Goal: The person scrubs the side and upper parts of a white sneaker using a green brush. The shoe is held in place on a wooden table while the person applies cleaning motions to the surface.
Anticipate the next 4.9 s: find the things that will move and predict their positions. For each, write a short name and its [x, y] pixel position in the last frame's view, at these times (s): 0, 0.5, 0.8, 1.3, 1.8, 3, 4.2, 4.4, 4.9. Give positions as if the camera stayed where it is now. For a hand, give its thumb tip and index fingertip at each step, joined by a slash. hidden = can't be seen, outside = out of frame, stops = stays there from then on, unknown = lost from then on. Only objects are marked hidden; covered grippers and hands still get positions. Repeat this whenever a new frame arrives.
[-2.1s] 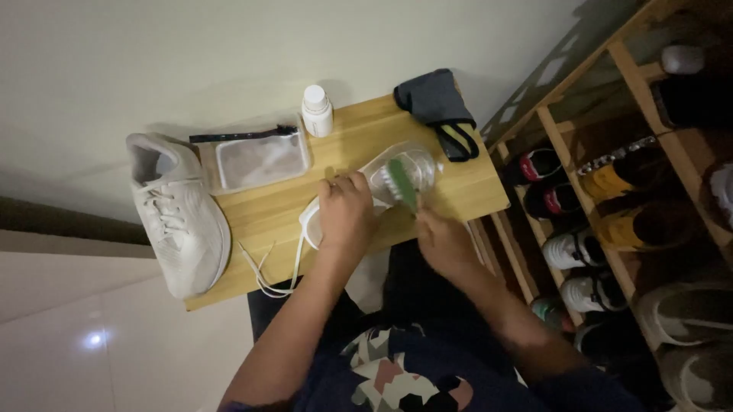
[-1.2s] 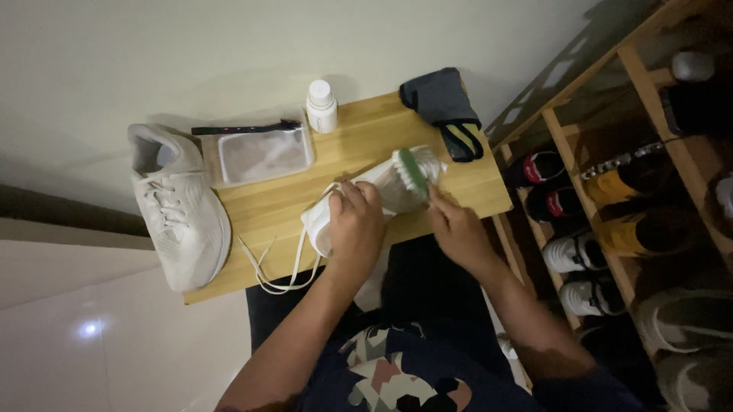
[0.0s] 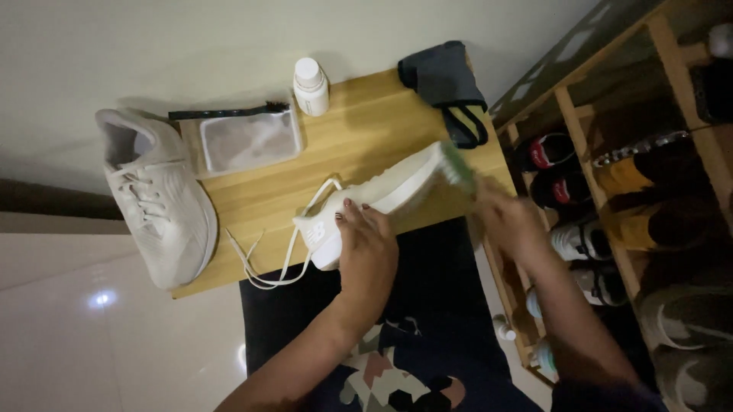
left hand: [371, 228]/[366, 209] [377, 232]/[368, 211] [378, 232]/[368, 211] [378, 236]/[370, 213] [379, 236]/[371, 214] [379, 235]/[368, 211] [379, 218]/[372, 198] [378, 220]/[374, 192] [375, 218]/[378, 189]
right hand: [482, 206]/[475, 190] [475, 213]/[469, 203] [476, 198]/[473, 179] [475, 210]/[469, 203] [485, 217]/[473, 208] [469, 213]/[468, 208] [469, 203]/[465, 198] [468, 197]/[462, 174] [458, 200]/[456, 178]

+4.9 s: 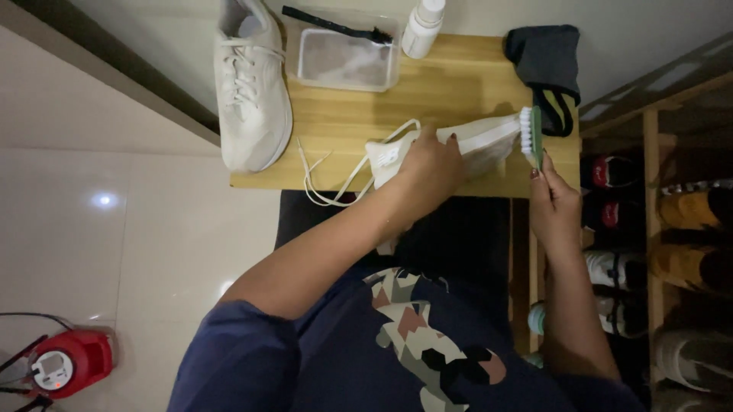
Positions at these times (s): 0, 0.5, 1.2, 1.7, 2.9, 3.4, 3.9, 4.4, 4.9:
green scrub brush: [535, 143] [525, 152] [552, 145] [536, 151] [537, 153] [531, 167] [536, 149] [539, 146] [530, 149]
left hand: [446, 167]/[456, 141] [439, 166]/[452, 150] [441, 185]/[449, 155] stops
right hand: [536, 171]/[541, 149] [529, 184]/[535, 158] [557, 167]/[552, 155] [543, 174]/[543, 154] [542, 181]/[545, 161] [529, 202]/[535, 183] [530, 175]/[536, 162] [537, 171]/[534, 162] [538, 169]/[527, 156]

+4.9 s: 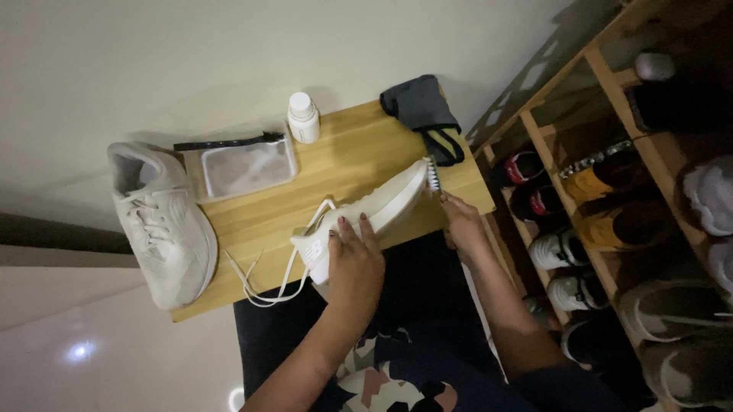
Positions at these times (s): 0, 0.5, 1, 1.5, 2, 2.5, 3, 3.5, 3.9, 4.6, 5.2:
green scrub brush: [436, 184] [440, 185] [437, 189] [438, 181] [440, 179] [438, 179] [439, 184] [441, 184] [446, 187] [427, 198] [441, 196]
right hand: [450, 200]/[437, 190] [455, 203]/[445, 195] [450, 201]/[441, 202] [451, 203]/[436, 201] [447, 197]/[438, 209] [447, 200]/[435, 207] [449, 205]/[440, 203] [452, 209]/[449, 192] [460, 217]/[456, 204] [451, 219]/[445, 207] [447, 216]/[446, 205]

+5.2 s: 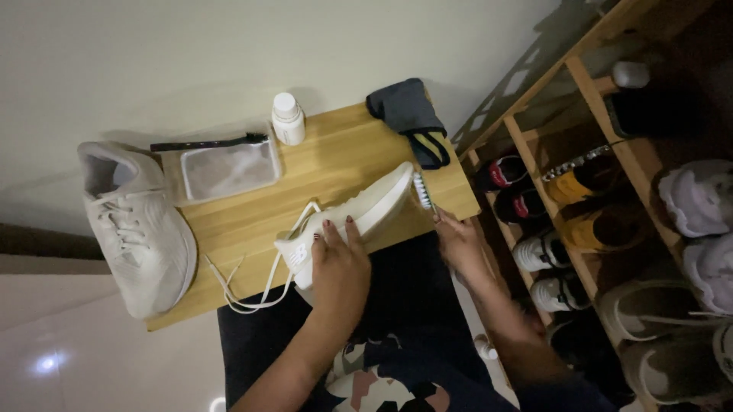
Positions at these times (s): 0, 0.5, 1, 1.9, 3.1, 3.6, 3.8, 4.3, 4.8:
green scrub brush: [426, 198] [427, 190] [424, 180] stops
right hand: [432, 218]/[432, 207] [436, 214]/[427, 206] [435, 197]/[435, 189] [436, 204]/[434, 196] [434, 194]/[434, 183] [438, 200]/[437, 188] [436, 198]/[433, 187] [435, 198]/[433, 189] [438, 205]/[436, 196]

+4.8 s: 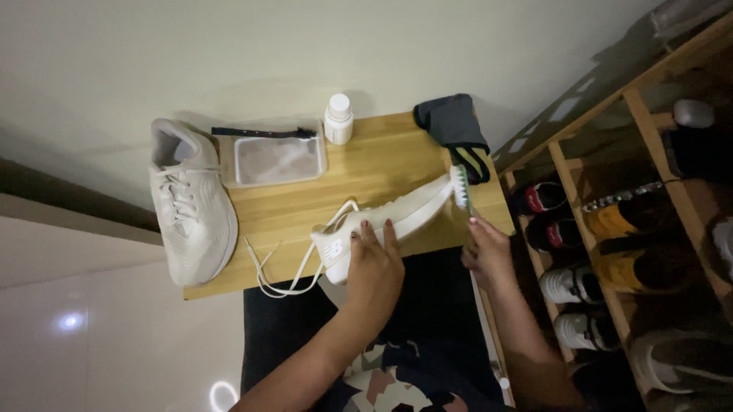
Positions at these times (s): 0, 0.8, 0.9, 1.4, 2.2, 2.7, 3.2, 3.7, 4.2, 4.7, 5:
right hand: [473, 221]/[471, 213] [472, 219]/[472, 208] [474, 218]/[473, 211] [476, 218]/[475, 210] [475, 221]/[474, 209] [482, 218]/[480, 204] [475, 228]/[479, 209] [494, 231]/[487, 213] [496, 224]/[488, 220] [497, 226]/[490, 216] [491, 226]/[485, 211]

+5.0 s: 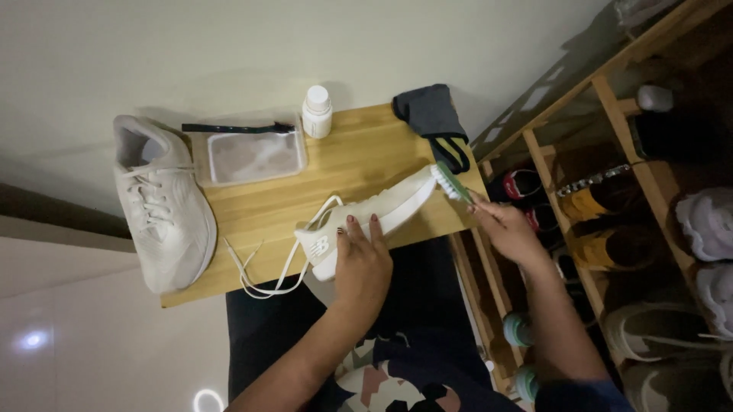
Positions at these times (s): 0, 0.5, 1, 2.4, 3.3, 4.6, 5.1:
right hand: [475, 212]/[468, 197] [467, 213]/[464, 203] [465, 206]/[455, 199] [457, 217]/[459, 200] [469, 226]/[462, 209] [471, 216]/[467, 195] [473, 217]/[471, 201]

